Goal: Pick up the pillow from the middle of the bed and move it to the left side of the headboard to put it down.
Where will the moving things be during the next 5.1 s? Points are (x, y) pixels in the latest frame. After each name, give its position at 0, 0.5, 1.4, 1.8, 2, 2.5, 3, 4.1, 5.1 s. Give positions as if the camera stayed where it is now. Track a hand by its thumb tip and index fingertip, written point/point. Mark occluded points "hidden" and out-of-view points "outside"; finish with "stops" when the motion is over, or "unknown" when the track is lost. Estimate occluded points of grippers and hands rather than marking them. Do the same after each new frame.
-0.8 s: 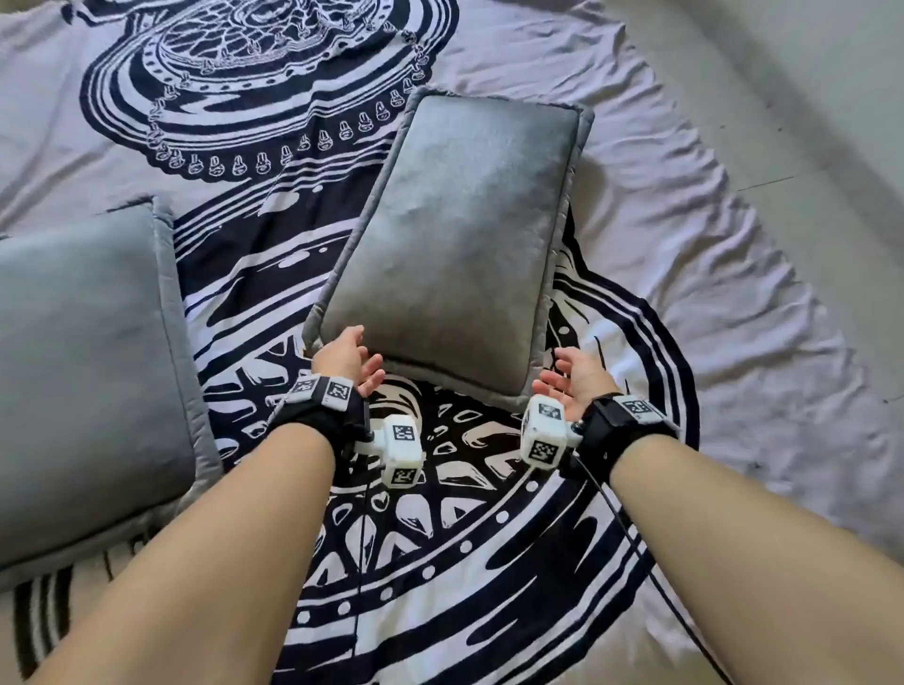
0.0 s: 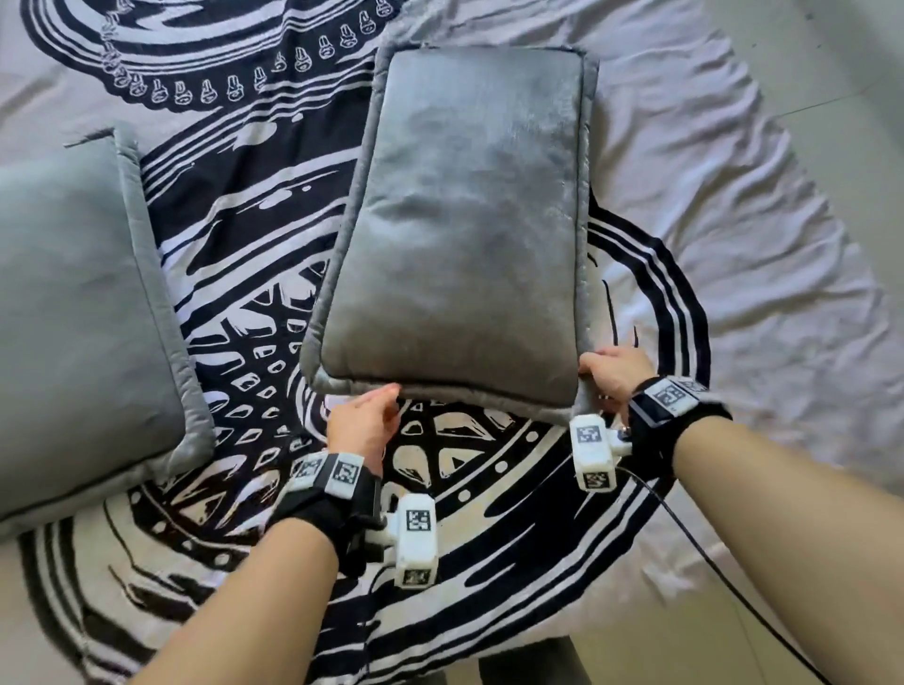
gray velvet pillow: (463, 229) (474, 291) (474, 400) (311, 379) (101, 379) outside hidden outside outside
left hand: (397, 392)/(402, 387) (321, 337)/(343, 335) (358, 341)/(356, 370) outside/(64, 322) unknown
right hand: (574, 369)/(573, 376) (580, 341)/(588, 358) (548, 330)/(577, 357) (390, 195)/(518, 319) unknown

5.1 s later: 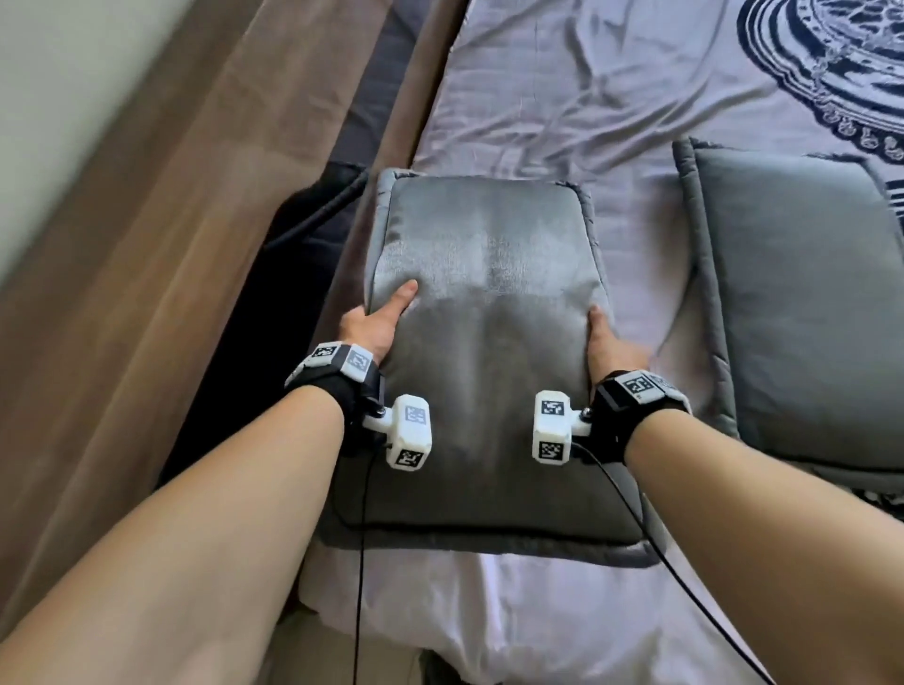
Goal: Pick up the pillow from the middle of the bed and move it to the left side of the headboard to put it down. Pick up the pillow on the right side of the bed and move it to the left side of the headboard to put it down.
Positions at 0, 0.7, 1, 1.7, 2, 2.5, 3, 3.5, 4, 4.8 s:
gray velvet pillow: (487, 353) (454, 312) (460, 312) (441, 298) (441, 298) (441, 298) (441, 298) (441, 298) (441, 298) hidden
gray velvet pillow: (805, 304) (805, 304) (805, 304) (805, 304) (805, 304) (760, 303) (726, 382) (700, 404) (703, 402) (485, 305)
left hand: (416, 282)/(389, 309) (393, 290)/(356, 264) (389, 314)/(369, 298) (553, 320)/(552, 321) (725, 350)/(724, 359) (745, 401)/(700, 371) (660, 460)/(660, 462) (687, 372)/(650, 387) (710, 360)/(670, 386) (419, 243)/(406, 273)
right hand: (604, 303)/(615, 352) (530, 312)/(538, 323) (526, 315)/(535, 322) (759, 315)/(728, 339) outside/(869, 379) outside outside outside/(873, 490) outside/(891, 492) (629, 285)/(634, 331)

